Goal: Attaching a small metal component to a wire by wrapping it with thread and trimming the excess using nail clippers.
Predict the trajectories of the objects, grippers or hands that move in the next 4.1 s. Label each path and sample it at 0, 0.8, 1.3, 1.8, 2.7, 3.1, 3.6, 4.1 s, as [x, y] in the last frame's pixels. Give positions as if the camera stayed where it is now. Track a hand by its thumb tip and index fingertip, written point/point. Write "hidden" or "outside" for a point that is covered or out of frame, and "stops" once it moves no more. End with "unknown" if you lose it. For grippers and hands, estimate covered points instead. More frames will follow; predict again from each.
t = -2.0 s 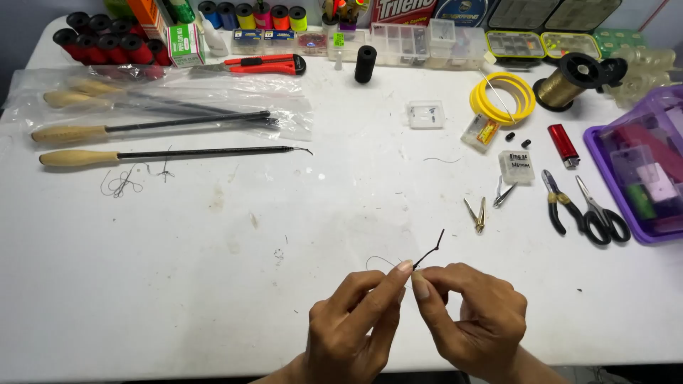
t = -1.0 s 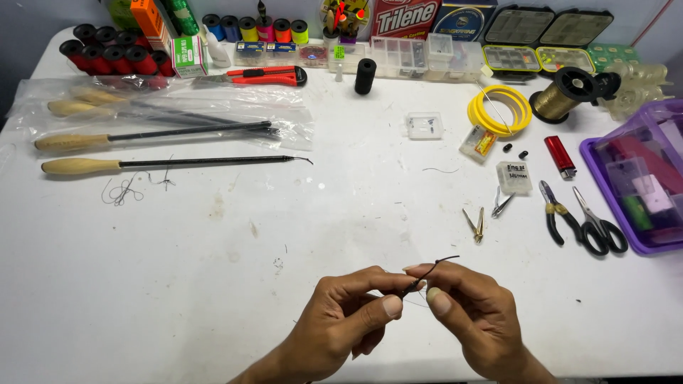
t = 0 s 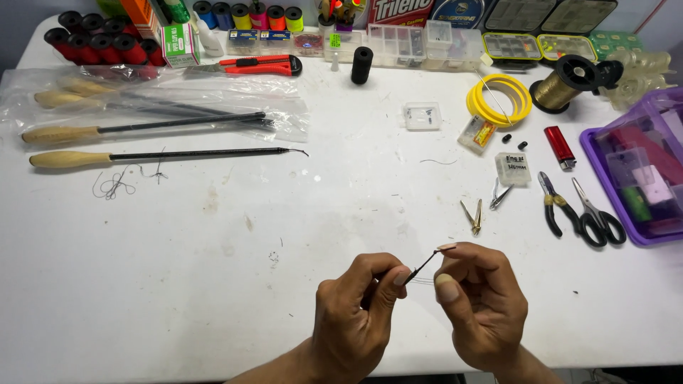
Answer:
thin black rod with knotted cord tip: [413, 274] [414, 264] [418, 269] [413, 272] [415, 265] [399, 258] [407, 263] [406, 264]
fine black thread: [424, 281] [414, 280] [416, 304] [409, 304] [383, 267] [413, 274] [420, 274] [421, 274]
left hand: [398, 275]/[400, 275] [400, 270]/[399, 272] [403, 275]/[402, 273] [399, 272]/[398, 274] [404, 281]/[402, 267] [392, 273]/[398, 253] [395, 277]/[408, 261] [390, 273]/[411, 262]
right hand: [445, 281]/[448, 252] [430, 281]/[423, 270] [433, 283]/[425, 282] [419, 285]/[412, 282] [416, 281]/[410, 282] [438, 276]/[428, 280] [451, 275]/[444, 279] [450, 275]/[445, 282]

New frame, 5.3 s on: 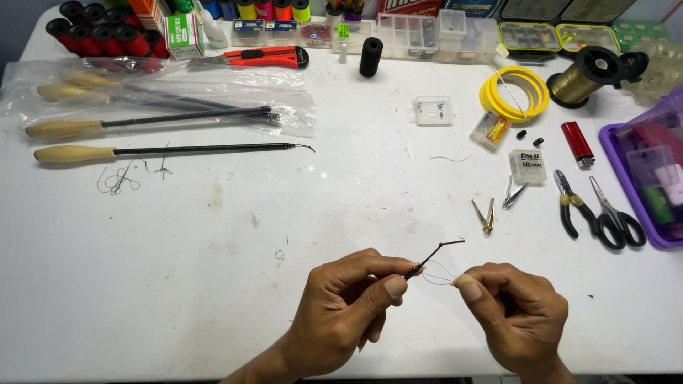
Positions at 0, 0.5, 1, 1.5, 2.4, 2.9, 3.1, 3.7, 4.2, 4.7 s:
thin black rod with knotted cord tip: [414, 271] [416, 273] [415, 274] [417, 250] [432, 235] [427, 244] stops
fine black thread: [439, 276] [432, 275] [433, 278] [452, 262] [460, 276] [452, 272] [450, 272] [453, 272] [454, 271] [449, 269]
gold nail clippers: [486, 220] [486, 220] [486, 220] [486, 220] [516, 243] [476, 255] [473, 255] [484, 258] [481, 260] [473, 258]
left hand: [398, 281]/[416, 270] [403, 288]/[407, 288] [420, 297]/[423, 286] [425, 261]/[424, 268] [439, 239]/[438, 243] [432, 245]/[436, 243] [432, 245]/[437, 243] [440, 250]/[439, 254] [440, 254]/[442, 256] [439, 254]/[445, 250]
right hand: [467, 284]/[464, 285] [458, 287]/[453, 292] [457, 286]/[451, 290] [464, 243]/[458, 221] [526, 271]/[570, 201] [479, 290]/[523, 246] [475, 292]/[517, 247] [497, 287]/[539, 257] [485, 295]/[535, 259] [477, 293]/[525, 259]

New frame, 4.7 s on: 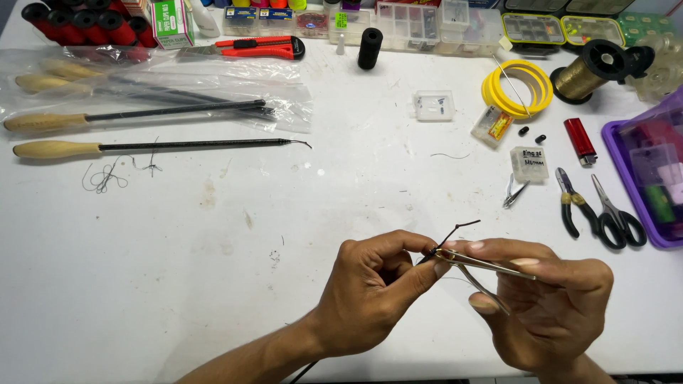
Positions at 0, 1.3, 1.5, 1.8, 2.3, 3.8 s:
thin black rod with knotted cord tip: [432, 253] [425, 250] [424, 250] [421, 251] [408, 255] [410, 251]
gold nail clippers: [478, 268] [511, 243] [488, 205] [498, 221] stops
left hand: [442, 262]/[448, 258] [437, 262]/[438, 266] [436, 265]/[435, 265] [435, 265]/[433, 268] [426, 271]/[422, 265] [401, 263]/[408, 269]
right hand: [481, 304]/[534, 270] [509, 273]/[563, 256] [477, 222]/[484, 196] [467, 235]/[454, 199] [471, 271]/[463, 279] [473, 274]/[471, 283]

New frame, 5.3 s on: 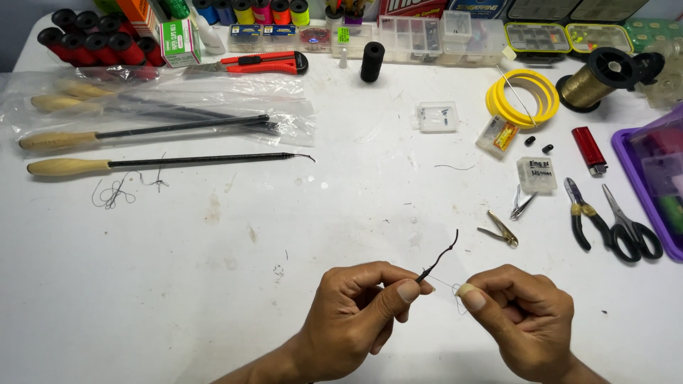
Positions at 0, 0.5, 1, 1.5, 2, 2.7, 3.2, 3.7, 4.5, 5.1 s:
thin black rod with knotted cord tip: [425, 274] [425, 278] [432, 284] [429, 287] [416, 271] [413, 267] [415, 270] [413, 269] [415, 271] [416, 274]
fine black thread: [454, 289] [451, 288] [455, 295] [447, 282] [435, 283] [439, 277] [449, 282] [444, 281] stops
left hand: [411, 287]/[427, 293] [421, 295]/[413, 300] [421, 296]/[428, 305] [423, 301]/[423, 307] [407, 282]/[418, 290] [412, 286]/[403, 289] [412, 289]/[404, 292] [407, 286]/[405, 289] [411, 294]/[415, 286] [404, 286]/[412, 293]
right hand: [469, 293]/[467, 301] [466, 293]/[463, 302] [468, 279]/[450, 282] [483, 282]/[463, 293] [457, 303]/[451, 291] [461, 292]/[459, 287] [478, 295]/[475, 290] [467, 295]/[467, 289] stops

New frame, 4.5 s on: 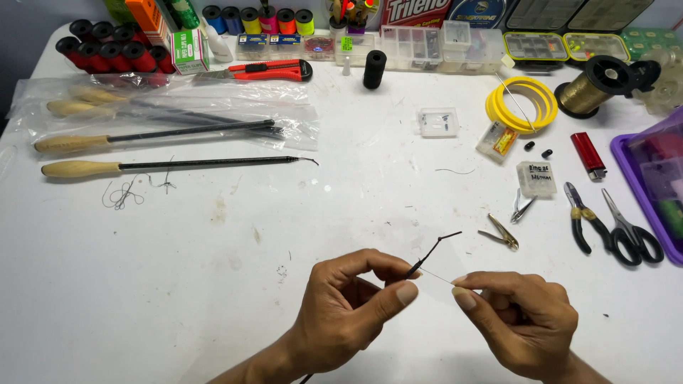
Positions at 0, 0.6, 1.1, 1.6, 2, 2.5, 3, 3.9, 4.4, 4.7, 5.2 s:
thin black rod with knotted cord tip: [415, 268] [416, 270] [413, 271] [415, 269] [414, 272] [414, 272] [417, 270] [420, 273] [406, 285] [402, 280] [395, 266]
fine black thread: [440, 278] [442, 279] [441, 278] [441, 277] [440, 279] [440, 279] [440, 277] [440, 279] [430, 285] [431, 285] [411, 221]
left hand: [411, 289]/[415, 283] [405, 282]/[413, 290] [413, 292]/[403, 289] [400, 277]/[423, 287] [413, 291]/[403, 291] [412, 289]/[403, 292] [401, 277]/[424, 289] [407, 283]/[417, 291] [423, 296]/[413, 289] [416, 286]/[413, 291] [409, 274]/[405, 285]
right hand: [461, 293]/[461, 283] [462, 291]/[463, 285] [461, 293]/[461, 284] [462, 291]/[461, 285] [461, 293]/[460, 286] [460, 292]/[462, 287] [460, 292]/[461, 287] [460, 293]/[461, 289] [448, 293]/[445, 290] [441, 295]/[440, 293] [511, 133]/[514, 123]

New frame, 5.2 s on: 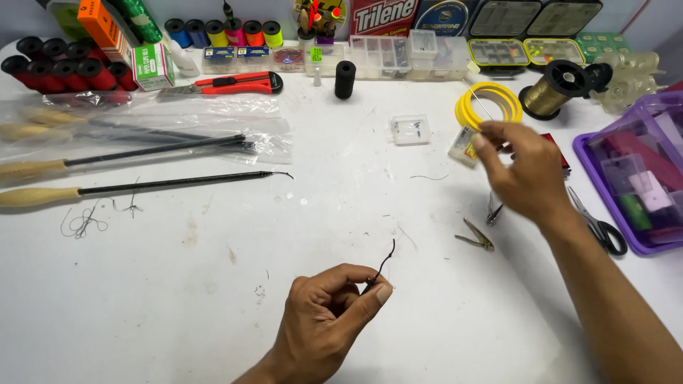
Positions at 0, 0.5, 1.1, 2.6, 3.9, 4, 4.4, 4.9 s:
long thin metal needle: [482, 107] [487, 92] [448, 133] [402, 298] [454, 248] [468, 195] [497, 91] [473, 94]
left hand: [385, 290]/[382, 301] [380, 284]/[377, 290] [383, 285]/[380, 289] [376, 280]/[378, 284] [377, 282]/[377, 290] [376, 283]/[377, 289] [381, 287]/[379, 294] [381, 285]/[376, 296]
right hand: [478, 140]/[480, 129] [492, 101]/[498, 110] [459, 137]/[462, 141] [462, 312]/[471, 306] [518, 266]/[532, 257] [547, 205]/[557, 212] [502, 106]/[509, 112] [488, 104]/[494, 112]

